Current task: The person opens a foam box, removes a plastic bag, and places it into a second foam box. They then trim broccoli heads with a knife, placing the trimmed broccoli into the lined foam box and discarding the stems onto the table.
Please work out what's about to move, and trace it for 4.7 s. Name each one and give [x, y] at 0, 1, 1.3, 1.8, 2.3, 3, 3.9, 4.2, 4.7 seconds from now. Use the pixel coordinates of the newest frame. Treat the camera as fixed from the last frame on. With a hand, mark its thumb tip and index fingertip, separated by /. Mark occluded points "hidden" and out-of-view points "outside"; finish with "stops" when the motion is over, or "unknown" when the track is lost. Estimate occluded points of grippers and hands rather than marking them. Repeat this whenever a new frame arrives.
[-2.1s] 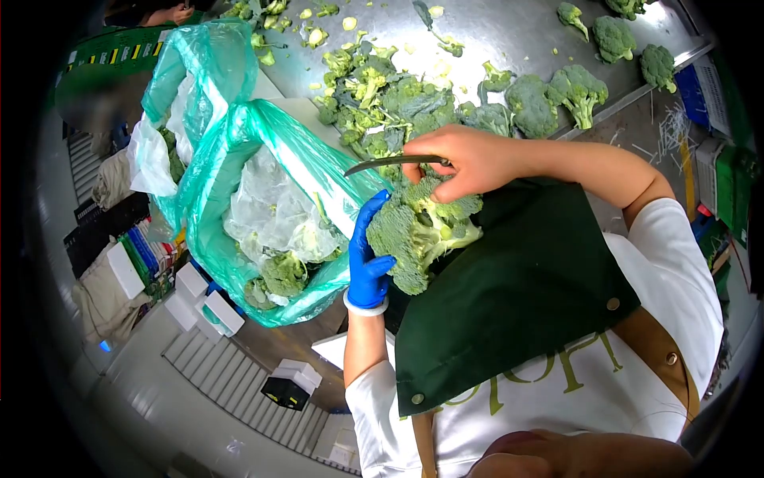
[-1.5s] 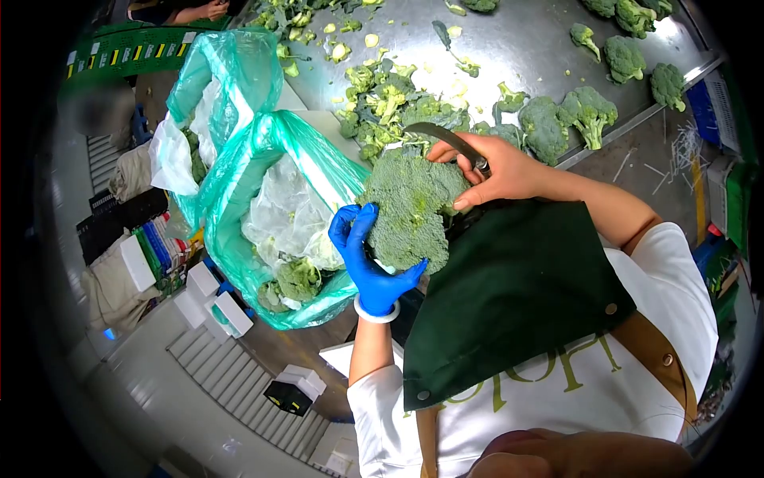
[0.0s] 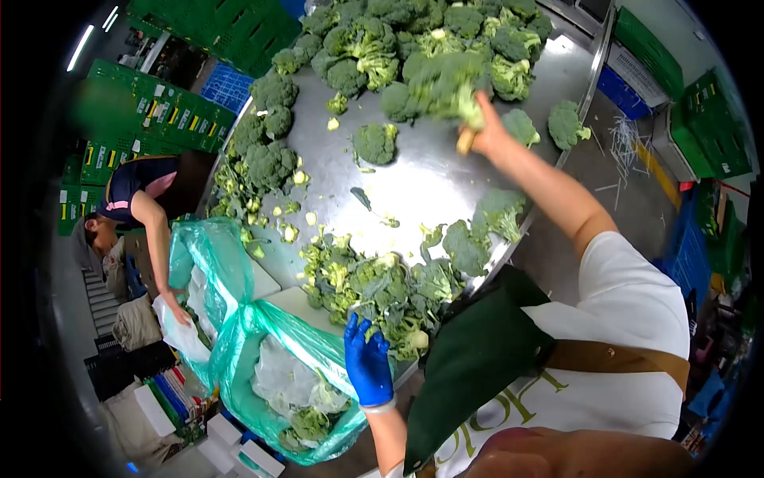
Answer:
curved knife with wooden handle: [469, 129] [388, 270] [347, 341] [382, 340] [401, 342] [363, 331] [354, 347] [350, 352] [357, 345]
large broccoli head: [312, 423] [307, 423] [278, 425] [325, 354] [347, 341] [334, 356] [352, 364] [348, 359] [333, 372]
left hand: [358, 338]/[353, 316] [310, 422]/[286, 415] [278, 434]/[253, 432] [339, 396]/[269, 378] [357, 387]/[301, 360] [361, 375]/[297, 361] [335, 385]/[333, 367] [337, 384]/[323, 367] [314, 392]/[317, 374]
right hand: [477, 89]/[463, 98] [384, 286]/[378, 281] [346, 359]/[341, 350] [346, 330]/[338, 322] [361, 321]/[352, 324] [346, 338]/[361, 341] [410, 282]/[398, 278] [358, 336]/[336, 334] [362, 322]/[340, 321]

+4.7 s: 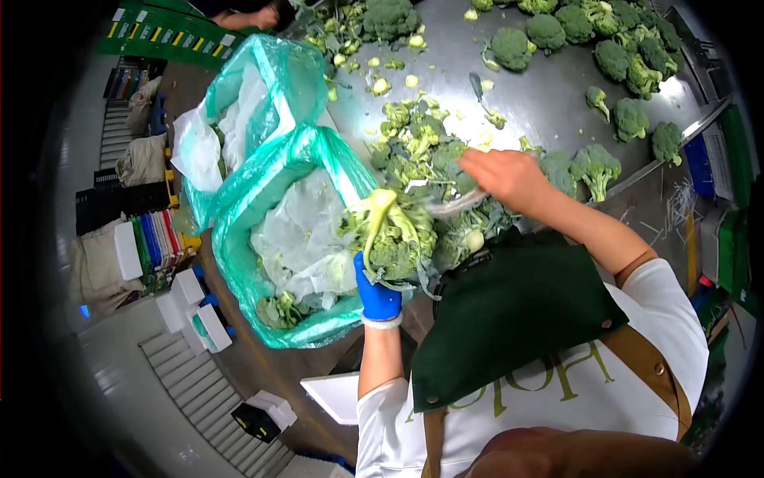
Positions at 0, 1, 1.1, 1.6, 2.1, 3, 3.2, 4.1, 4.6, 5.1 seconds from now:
curved knife with wooden handle: [466, 201] [457, 202] [450, 199] [470, 174] [467, 193] [490, 232] [494, 246] [531, 158] [497, 161] [481, 161]
large broccoli head: [392, 235] [398, 231] [399, 227] [401, 230] [436, 255] [429, 206] [431, 210] [455, 195] [407, 203] [425, 206]
left hand: [359, 251]/[370, 231] [413, 251]/[363, 226] [415, 248]/[361, 221] [423, 252]/[365, 242] [441, 276]/[396, 226] [450, 253]/[382, 210] [459, 260]/[385, 210] [467, 241]/[418, 200] [439, 246]/[404, 215] [450, 249]/[433, 220]
right hand: [483, 178]/[464, 163] [474, 181]/[462, 173] [473, 178]/[461, 169] [486, 172]/[470, 158] [472, 168]/[459, 162] [470, 226]/[458, 198] [477, 234]/[463, 207] [514, 150]/[507, 163] [481, 201]/[466, 158] [468, 199]/[456, 178]

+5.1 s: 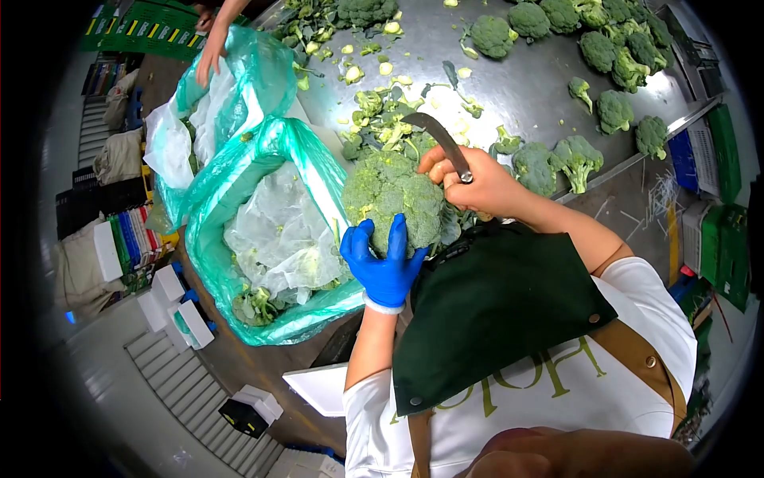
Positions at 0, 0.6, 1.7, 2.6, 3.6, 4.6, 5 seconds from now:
curved knife with wooden handle: [454, 155] [454, 153] hidden [398, 191] [456, 180] [421, 208] [502, 161]
small leafy broccoli head: [255, 306] [255, 306] [255, 306] [238, 283] [391, 242] [358, 228] [370, 214]
left hand: [421, 246]/[402, 217] [422, 242]/[400, 207] [367, 202]/[338, 172] [249, 296]/[232, 279] [392, 257]/[366, 223] [379, 261]/[362, 233] [390, 245]/[374, 224]
right hand: [439, 196]/[427, 174] [438, 188]/[427, 162] [575, 30]/[571, 17] [403, 211]/[390, 189] [463, 170]/[441, 162] [444, 193]/[426, 181] [430, 228]/[418, 186]

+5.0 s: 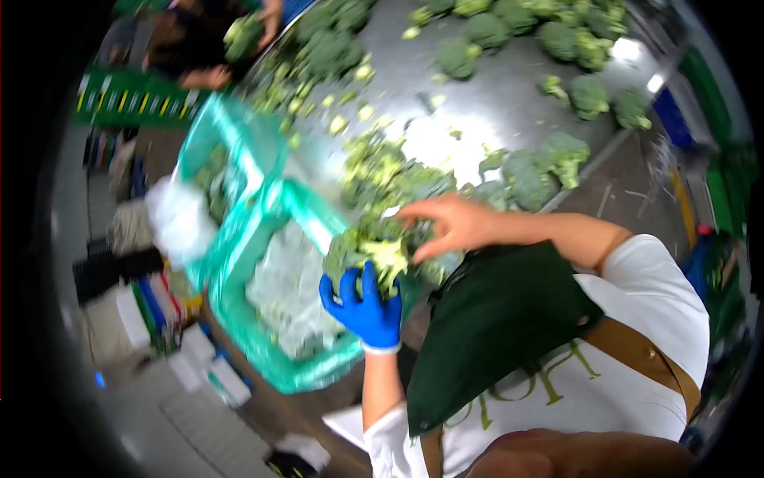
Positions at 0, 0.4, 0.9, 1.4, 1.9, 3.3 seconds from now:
curved knife with wooden handle: [482, 181] [539, 130] [533, 7] [425, 181] [424, 250] [423, 253]
small leafy broccoli head: [368, 256] [503, 125] hidden hidden hidden hidden
translucent white plastic sheet: [290, 290] [290, 290] [290, 290] [287, 294] [271, 310] [288, 338]
broccoli head with leafy stalk: hidden hidden hidden hidden [278, 261] [255, 300]
left hand: [391, 280]/[371, 264] [430, 250]/[400, 216] [364, 274]/[337, 258] [349, 290]/[318, 263] [245, 332]/[251, 333] [244, 326]/[243, 306]
right hand: [421, 259]/[405, 222] [515, 118]/[515, 127] [515, 4]/outside [422, 203]/[411, 194] [424, 267]/[418, 262] [436, 260]/[418, 251]

